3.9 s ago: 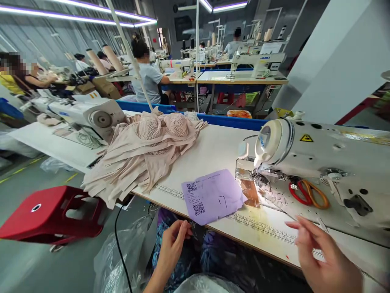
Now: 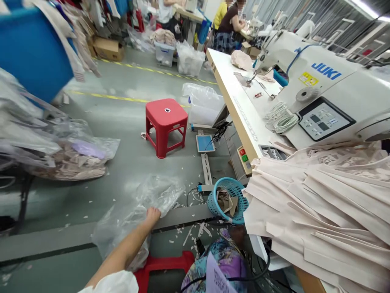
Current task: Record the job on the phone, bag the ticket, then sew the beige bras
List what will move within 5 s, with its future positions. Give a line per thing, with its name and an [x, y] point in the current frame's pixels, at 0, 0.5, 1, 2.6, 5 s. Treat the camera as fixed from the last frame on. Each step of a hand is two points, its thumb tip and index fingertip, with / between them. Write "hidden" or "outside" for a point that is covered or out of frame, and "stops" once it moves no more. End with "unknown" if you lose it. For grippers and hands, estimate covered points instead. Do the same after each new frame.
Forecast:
purple job ticket: hidden [178, 221] outside hidden hidden
clear plastic bag: [139, 213] [122, 279] hidden hidden hidden
left hand: [170, 204]/[169, 202] outside unknown

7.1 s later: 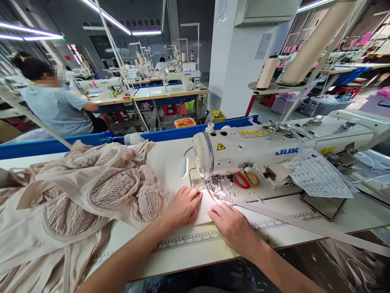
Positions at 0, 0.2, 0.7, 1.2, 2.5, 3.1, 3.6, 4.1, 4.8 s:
beige lace bra: [149, 203] [151, 204] [153, 201] [155, 198] [156, 196] [157, 193] [157, 192] [157, 191] [155, 185]
left hand: [197, 207]/[203, 196] [206, 224]/[203, 196] [199, 207]/[204, 193] [206, 205]/[207, 192] [207, 210]/[209, 210] [203, 200]/[206, 197] [201, 193]/[204, 194] [200, 194]/[204, 193] [192, 187]/[201, 182]
right hand: [221, 218]/[212, 221] [222, 217]/[213, 218] [221, 217]/[211, 214] [224, 216]/[212, 211] [222, 215]/[210, 205] [214, 205]/[207, 200] [215, 205]/[206, 197] [214, 205]/[205, 197] [217, 208]/[206, 200]

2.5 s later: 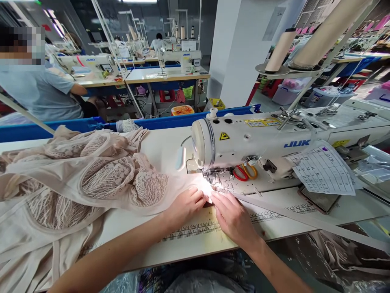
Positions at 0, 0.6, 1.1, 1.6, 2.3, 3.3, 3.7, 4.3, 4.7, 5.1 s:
beige lace bra: [151, 188] [152, 184] [152, 183] [152, 182] [150, 176] [146, 186] [147, 205] [162, 201] [170, 199] [163, 193]
left hand: [204, 202]/[206, 202] [201, 192]/[203, 189] [198, 185]/[202, 185] [197, 186]/[202, 185] [190, 179]/[199, 174] [175, 168]/[181, 167] [165, 204]/[175, 185] unknown
right hand: [220, 207]/[208, 198] [211, 198]/[205, 192] [212, 197]/[204, 189] [212, 198]/[203, 189] [214, 200]/[204, 192] [157, 234]/[163, 200] [170, 210]/[168, 202] unknown

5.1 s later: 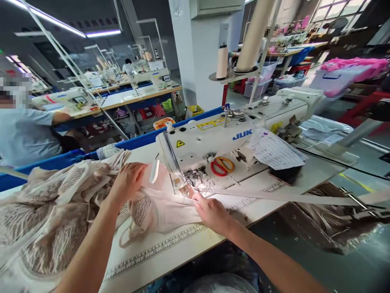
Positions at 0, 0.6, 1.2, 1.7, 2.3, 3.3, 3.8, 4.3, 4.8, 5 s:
beige lace bra: [149, 208] [137, 197] [135, 194] [135, 198] [140, 201] [141, 201] [143, 200] [141, 198] [141, 194] [140, 192]
left hand: [147, 172]/[150, 172] [180, 196]/[175, 202] [178, 177]/[181, 179] unknown
right hand: [199, 202]/[195, 203] [197, 204]/[196, 205] [187, 214]/[185, 222] [189, 214]/[189, 223] [205, 206]/[198, 208] [206, 201]/[195, 201] [206, 201]/[196, 200] [198, 197]/[191, 196] stops

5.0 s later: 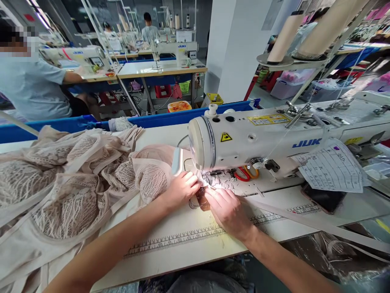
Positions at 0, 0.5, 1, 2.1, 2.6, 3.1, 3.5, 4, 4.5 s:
beige lace bra: [151, 177] [150, 173] [151, 176] [145, 159] stops
beige lace bra: [66, 212] [66, 212] [66, 212] [62, 177] [145, 215] [150, 201] [141, 195] [144, 196] [145, 193]
left hand: [199, 185]/[198, 187] [198, 177]/[196, 180] [191, 189]/[192, 190] [41, 171]/[47, 177] [150, 193]/[145, 191] [176, 186]/[181, 183] [195, 187]/[188, 194] [197, 198]/[199, 188] [195, 208]/[200, 188]
right hand: [213, 199]/[204, 193] [214, 200]/[206, 196] [214, 203]/[205, 196] [204, 213]/[195, 210] [182, 204]/[181, 211] [210, 207]/[206, 208] [217, 207]/[209, 198] [218, 210]/[211, 214] [220, 213]/[208, 208]

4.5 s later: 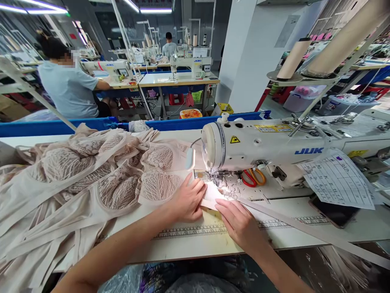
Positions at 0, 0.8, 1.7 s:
left hand: [201, 206]/[208, 188] [208, 202]/[210, 185] [208, 198]/[208, 199]
right hand: [226, 211]/[214, 206] [226, 210]/[214, 204] [223, 207]/[213, 198]

